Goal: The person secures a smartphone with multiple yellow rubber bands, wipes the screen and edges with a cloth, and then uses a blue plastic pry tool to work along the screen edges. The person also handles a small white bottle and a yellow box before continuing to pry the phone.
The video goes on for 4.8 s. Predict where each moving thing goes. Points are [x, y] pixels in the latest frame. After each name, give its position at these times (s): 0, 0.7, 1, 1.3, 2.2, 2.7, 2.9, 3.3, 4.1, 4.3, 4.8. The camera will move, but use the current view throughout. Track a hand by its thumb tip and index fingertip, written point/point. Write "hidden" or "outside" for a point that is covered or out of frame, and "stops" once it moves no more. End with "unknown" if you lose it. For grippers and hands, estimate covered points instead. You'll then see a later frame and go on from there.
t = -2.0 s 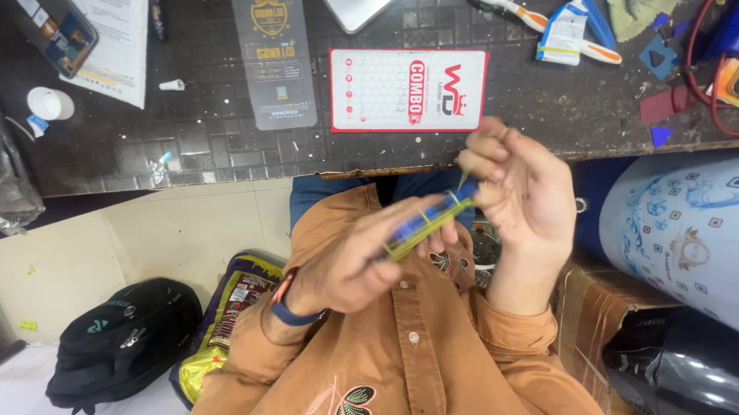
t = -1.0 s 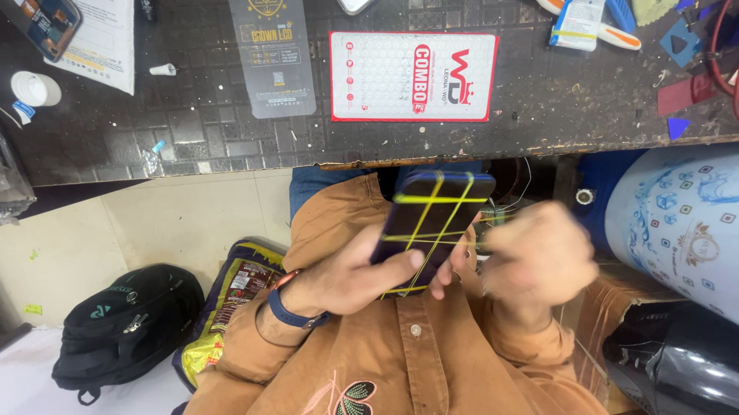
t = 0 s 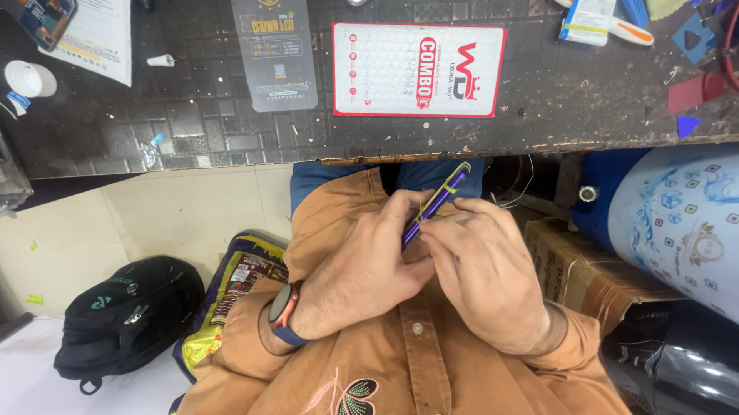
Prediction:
blue smartphone with rubber bands: [432, 207] [412, 212] [413, 217] [431, 239] [357, 168] [349, 174] [349, 174] [352, 181] [432, 235] [414, 231] [295, 212]
yellow rubber band: [420, 219] [416, 206] [415, 214] [436, 236] [367, 194] [362, 203] [364, 204] [366, 213] [416, 268] [397, 262] [307, 254]
yellow rubber band: hidden hidden hidden hidden hidden hidden hidden hidden hidden [505, 179] [429, 202]
left hand: [437, 254]/[428, 198] [370, 186]/[449, 213] [372, 193]/[448, 216] [399, 210]/[452, 214] [276, 164]/[356, 115] [287, 150]/[360, 110] [291, 150]/[365, 117] [293, 156]/[376, 138] [383, 183]/[472, 208] [359, 187]/[452, 207] [231, 184]/[346, 184]
right hand: [423, 233]/[429, 216] [461, 210]/[468, 207] [455, 214]/[463, 210] [452, 221]/[446, 203] outside unknown

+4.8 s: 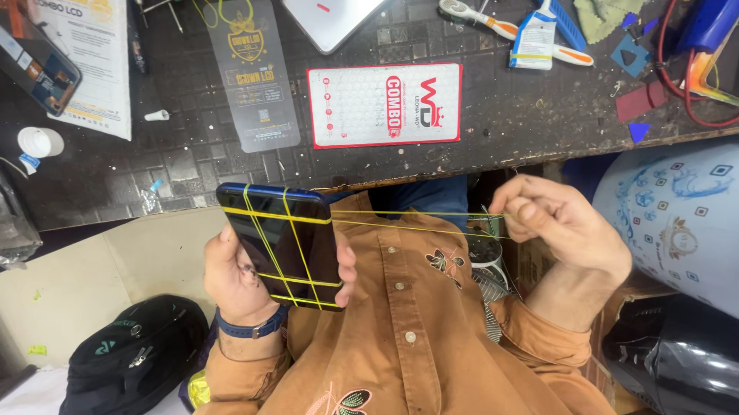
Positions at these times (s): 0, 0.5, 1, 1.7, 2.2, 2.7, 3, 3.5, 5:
blue smartphone with rubber bands: [284, 242] [368, 256] [392, 228] [435, 276] [422, 241] [433, 295] [421, 243] [412, 244] [391, 231]
yellow rubber band: [298, 280] hidden hidden hidden hidden hidden hidden hidden [384, 267]
yellow rubber band: [413, 221] [392, 232] [363, 247] [456, 197] [400, 260] [458, 246] [405, 252] [405, 254] [391, 225]
left hand: [224, 221]/[330, 212] [355, 213]/[392, 235] [364, 203]/[400, 192] [415, 290]/[440, 229] [406, 277]/[411, 227] [406, 307]/[439, 247] [393, 279]/[396, 223] [415, 273]/[436, 239] [360, 233]/[425, 211]
right hand: [525, 214]/[503, 221] [434, 264]/[390, 221] [400, 277]/[380, 259] [496, 211]/[466, 185] [416, 291]/[404, 273] [514, 175]/[500, 207] [424, 289]/[418, 276] [448, 271]/[443, 256] [458, 224]/[450, 225]

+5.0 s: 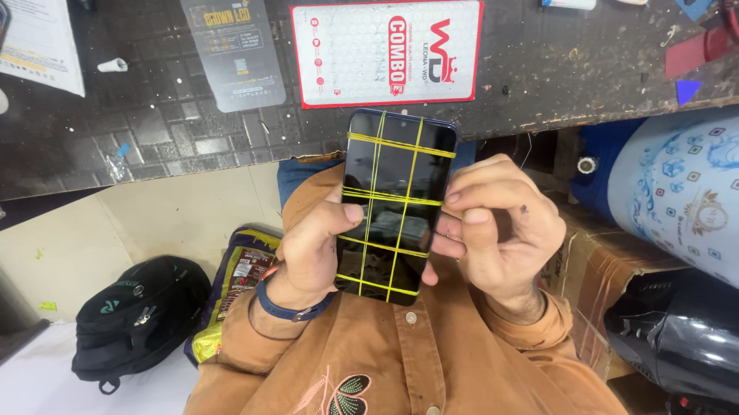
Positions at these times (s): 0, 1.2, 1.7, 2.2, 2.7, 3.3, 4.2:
blue smartphone with rubber bands: [393, 205] [398, 204] [389, 201] [389, 220] [393, 227] [419, 246] [406, 215]
yellow rubber band: [383, 246] [388, 245] [376, 241] [374, 261] [384, 268] [407, 286] [402, 258]
yellow rubber band: [393, 197] [398, 200] [386, 198] [387, 220] [395, 227] [418, 243] [405, 214]
left hand: [356, 209]/[431, 181] [348, 188]/[434, 193] [339, 190]/[420, 179] [340, 213]/[428, 196] [360, 220]/[443, 209] [396, 250]/[455, 223] [373, 221]/[445, 210]
right hand: [470, 198]/[460, 199] [465, 190]/[457, 196] [472, 168]/[461, 175] [456, 180]/[457, 139] [463, 179]/[470, 147] [380, 191]/[404, 192] [417, 120]/[406, 125]

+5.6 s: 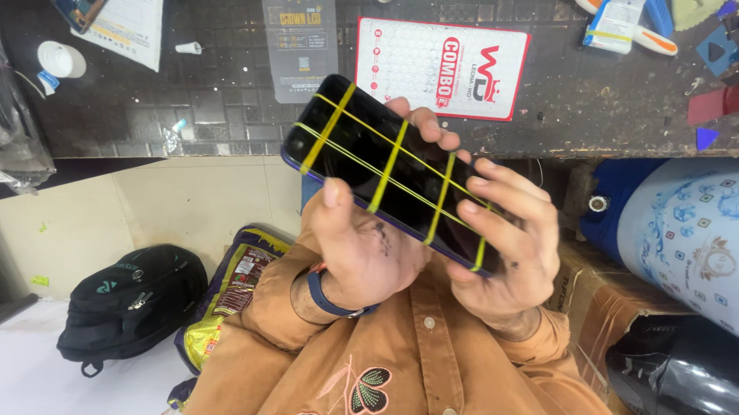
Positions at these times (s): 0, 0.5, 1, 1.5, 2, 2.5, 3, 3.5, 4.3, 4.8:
blue smartphone with rubber bands: [393, 173] [415, 152] [412, 201] [425, 205] [479, 195] [485, 202] [503, 201] [512, 185] [429, 197] [458, 193]
yellow rubber band: [441, 198] [453, 193] [439, 253] [445, 256] [457, 242] [462, 246] [513, 252] [522, 227] [449, 227] [467, 218]
yellow rubber band: [389, 166] [417, 155] [415, 206] [431, 219] [473, 198] [480, 207] [499, 195] [511, 183] [435, 198] [460, 191]
left hand: [324, 187]/[402, 124] [346, 185]/[429, 104] [337, 148]/[424, 200] [358, 153]/[455, 188] [405, 154]/[453, 134] [239, 167]/[291, 193] [65, 209]/[96, 247] [250, 187]/[263, 166] [387, 179]/[381, 150] [314, 174]/[308, 213]
right hand: [442, 262]/[469, 203] [491, 246]/[526, 162] [434, 274]/[490, 241] [450, 264]/[500, 235] [470, 238]/[497, 168] [475, 245]/[512, 166] [528, 226]/[465, 169] [496, 168]/[476, 212] [514, 214]/[403, 213] [530, 230]/[416, 190]

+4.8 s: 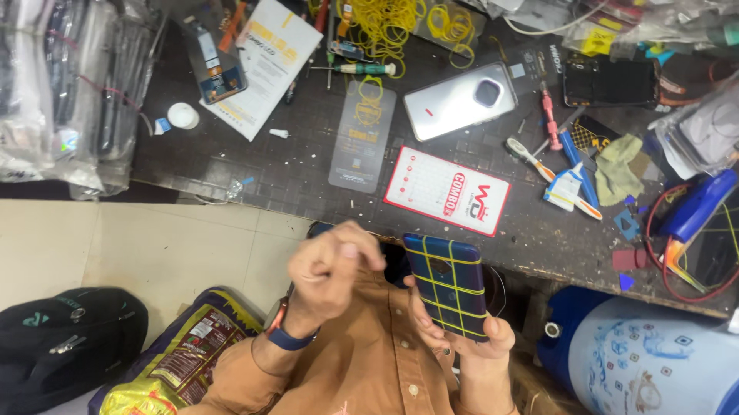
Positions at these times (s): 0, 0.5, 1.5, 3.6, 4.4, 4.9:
blue smartphone with rubber bands: [447, 286] [456, 283] [430, 207] hidden hidden hidden
yellow rubber band: [451, 308] [460, 305] [421, 236] hidden hidden hidden
yellow rubber band: [448, 285] [457, 279] [429, 205] hidden hidden hidden
left hand: [350, 243]/[334, 273] [387, 275]/[355, 291] [405, 244]/[410, 232] unknown
right hand: [499, 324]/[412, 278] [503, 318]/[420, 273] [412, 259]/[451, 219] [435, 248]/[446, 230] [446, 261]/[459, 248] [424, 308]/[423, 263]

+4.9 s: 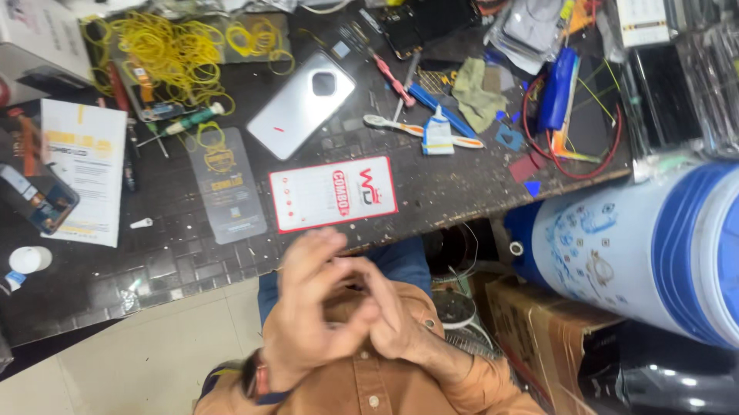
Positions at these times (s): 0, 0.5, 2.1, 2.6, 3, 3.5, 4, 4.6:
blue smartphone with rubber bands: hidden hidden hidden hidden hidden [138, 188] [177, 197] [238, 212]
translucent phone case: [300, 105] [300, 105] [319, 136] [304, 144] [293, 151] [374, 102] [458, 52] [445, 129]
left hand: [377, 299]/[341, 256] [373, 311]/[356, 218] unknown
right hand: [362, 308]/[344, 267] [393, 275]/[374, 208] [349, 181]/[345, 173] [332, 192]/[350, 130] [309, 203]/[313, 146] [374, 119]/[401, 96] [486, 76]/[485, 49] [422, 175]/[438, 132]

